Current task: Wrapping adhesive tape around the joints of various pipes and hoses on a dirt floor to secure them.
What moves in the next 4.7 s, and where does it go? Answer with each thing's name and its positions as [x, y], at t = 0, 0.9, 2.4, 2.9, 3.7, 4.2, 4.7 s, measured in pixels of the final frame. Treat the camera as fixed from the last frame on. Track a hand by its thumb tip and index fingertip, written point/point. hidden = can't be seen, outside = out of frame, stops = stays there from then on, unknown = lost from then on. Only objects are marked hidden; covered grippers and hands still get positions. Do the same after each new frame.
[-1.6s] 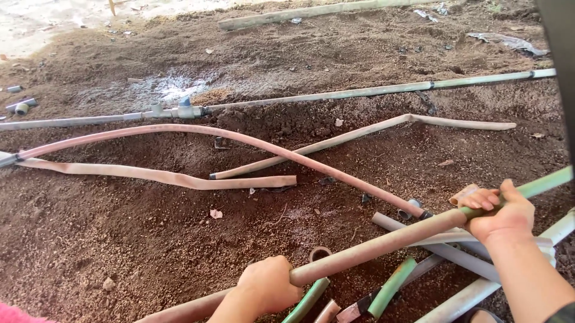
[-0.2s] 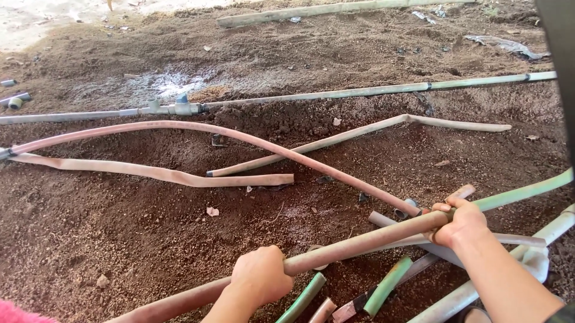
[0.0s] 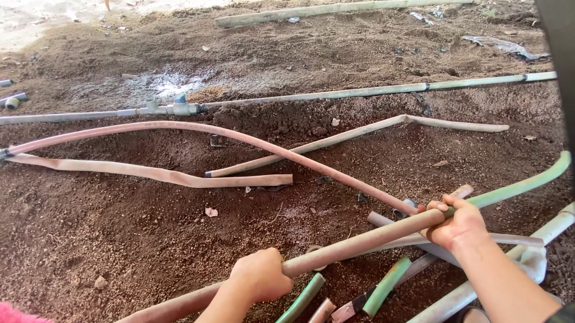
long brown hose with green end: [304, 264] [301, 260] [307, 271] [324, 269] [319, 264] [323, 257] [325, 255]
left hand: [277, 284]/[276, 281] [278, 278]/[276, 275] [294, 289]/[293, 292] [325, 297]/[316, 287] [315, 277]/[299, 275] [309, 276]/[301, 277] [307, 271]/[301, 273]
right hand: [449, 199]/[449, 199] [437, 203]/[426, 204] [409, 221]/[410, 216] [463, 207]/[457, 208] [489, 205]/[483, 200] [496, 188]/[484, 188] [453, 193]/[445, 197]

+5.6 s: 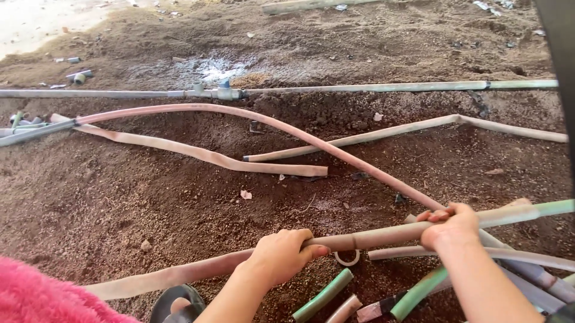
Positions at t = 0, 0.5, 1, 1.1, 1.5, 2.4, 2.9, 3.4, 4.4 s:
long brown hose with green end: [352, 241] [351, 233] [387, 243] [392, 241] [391, 239] [426, 244] [438, 263] [443, 259] [424, 255]
left hand: [327, 249]/[310, 257] [316, 240]/[308, 248] [328, 262]/[308, 266] [331, 246]/[307, 270] [340, 236]/[316, 264] [360, 252]/[359, 270] [403, 277]/[372, 285] [400, 265]/[383, 267] [383, 282]/[356, 283]
right hand: [449, 211]/[452, 212] [379, 205]/[373, 211] [462, 215]/[465, 220] [504, 214]/[507, 215] [466, 224]/[469, 223] [560, 227]/outside [546, 241]/[535, 241] outside [569, 226]/[574, 228]

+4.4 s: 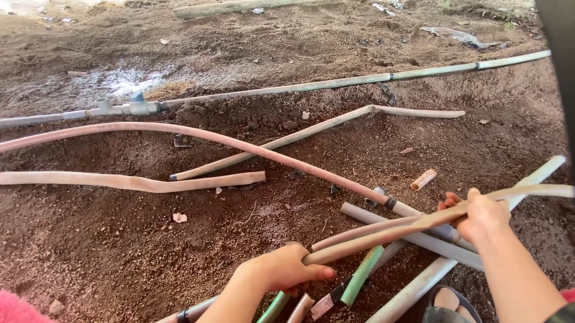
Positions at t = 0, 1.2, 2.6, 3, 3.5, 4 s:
long brown hose with green end: [368, 241] [354, 240] [351, 227] [347, 209] [346, 198] [314, 218]
left hand: [331, 275]/[309, 281] [253, 313]/[248, 313] [285, 254]/[284, 259] [253, 228]/[253, 235] [156, 255]/[157, 264] [259, 230]/[273, 210]
right hand: [476, 194]/[481, 195] [450, 202]/[452, 203] [443, 206]/[446, 204] [481, 213]/[462, 201] [438, 194]/[428, 188] [294, 219]/[288, 219]

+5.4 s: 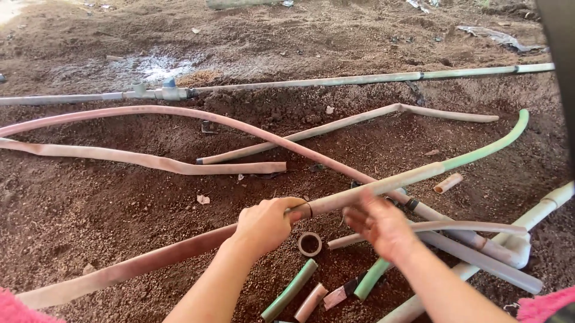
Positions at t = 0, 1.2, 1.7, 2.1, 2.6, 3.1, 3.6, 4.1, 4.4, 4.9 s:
long brown hose with green end: [310, 209] [323, 204] [319, 208] [315, 210] [315, 210] [315, 210] [315, 210] [315, 210] [315, 210] [331, 206]
black tape roll: [310, 243] [329, 177] [329, 165] [328, 156] [318, 169] [319, 161] [317, 181] [311, 198] [309, 201] [315, 227]
left hand: [296, 213]/[304, 212] [307, 222]/[302, 214] [299, 220]/[298, 214] [308, 188]/[305, 188] [319, 157]/[317, 156] [322, 164]/[310, 151] [313, 181]/[305, 184] [301, 184]/[298, 187] [303, 189]/[299, 185] [296, 207]/[304, 200]
right hand: [365, 194]/[358, 200] [335, 183]/[334, 181] [342, 146]/[331, 158] [336, 151]/[328, 149] [323, 182]/[314, 169] [323, 176]/[320, 164] [320, 193]/[314, 187] [310, 215]/[307, 207] [311, 214]/[308, 213] [312, 222]/[312, 234]

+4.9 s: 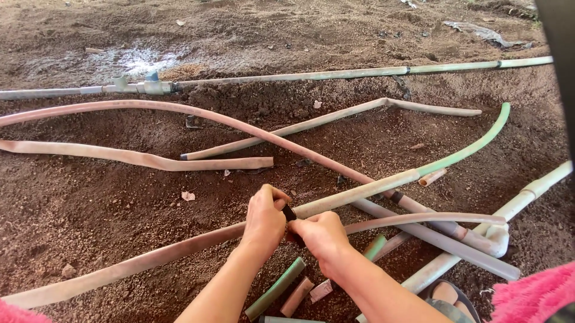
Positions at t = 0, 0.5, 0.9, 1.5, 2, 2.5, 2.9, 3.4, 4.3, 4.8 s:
long brown hose with green end: [299, 213] [307, 205] [311, 200] [311, 206] [306, 208] [304, 207] [307, 205] [304, 220] [311, 214] [308, 212]
black tape roll: [295, 231] [303, 232] [306, 234] [308, 240] [308, 240] [307, 246] [308, 241] [315, 241] [306, 209] [307, 205]
left hand: [276, 211]/[285, 204] [281, 201]/[273, 189] [293, 200]/[280, 190] [294, 211]/[292, 208] [290, 220]/[298, 215] [278, 224]/[293, 213] [287, 221]/[302, 212] [286, 217]/[284, 219] [303, 198]/[286, 190] [308, 201]/[291, 189]
right hand: [292, 227]/[291, 238] [300, 221]/[294, 231] [299, 220]/[300, 232] [307, 226]/[301, 223] [307, 231]/[301, 225] [300, 230]/[305, 226] [303, 226]/[304, 224] [313, 233]/[309, 228] [318, 215]/[310, 224] [318, 208]/[306, 215]

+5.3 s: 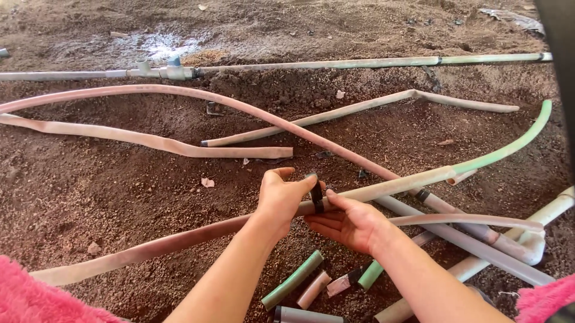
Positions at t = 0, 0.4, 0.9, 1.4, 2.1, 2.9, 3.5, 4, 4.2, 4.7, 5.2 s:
long brown hose with green end: [319, 205] [343, 201] [317, 211] [320, 211] [343, 205] [346, 207] [340, 202] [297, 192] [310, 205] [311, 207] [314, 215]
black tape roll: [316, 193] [329, 212] [327, 223] [336, 230] [338, 236] [341, 237] [356, 224] [369, 213] [359, 221] [336, 232] [338, 228]
left hand: [310, 176]/[287, 173] [337, 223]/[316, 221] [301, 195]/[296, 194] [318, 206]/[315, 215] [342, 200]/[324, 226] [339, 191]/[326, 209] [328, 182]/[323, 203] [306, 164]/[295, 205] [315, 188]/[307, 208] [299, 222]/[295, 214] [303, 232]/[296, 220]
right hand: [330, 188]/[322, 203] [339, 188]/[333, 202] [323, 200]/[335, 216] [321, 214]/[326, 215] [336, 207]/[329, 222] [335, 216]/[336, 229] [335, 211]/[344, 232] [369, 196]/[352, 204] [357, 203]/[343, 211] [339, 217]/[330, 219] [344, 196]/[338, 205]

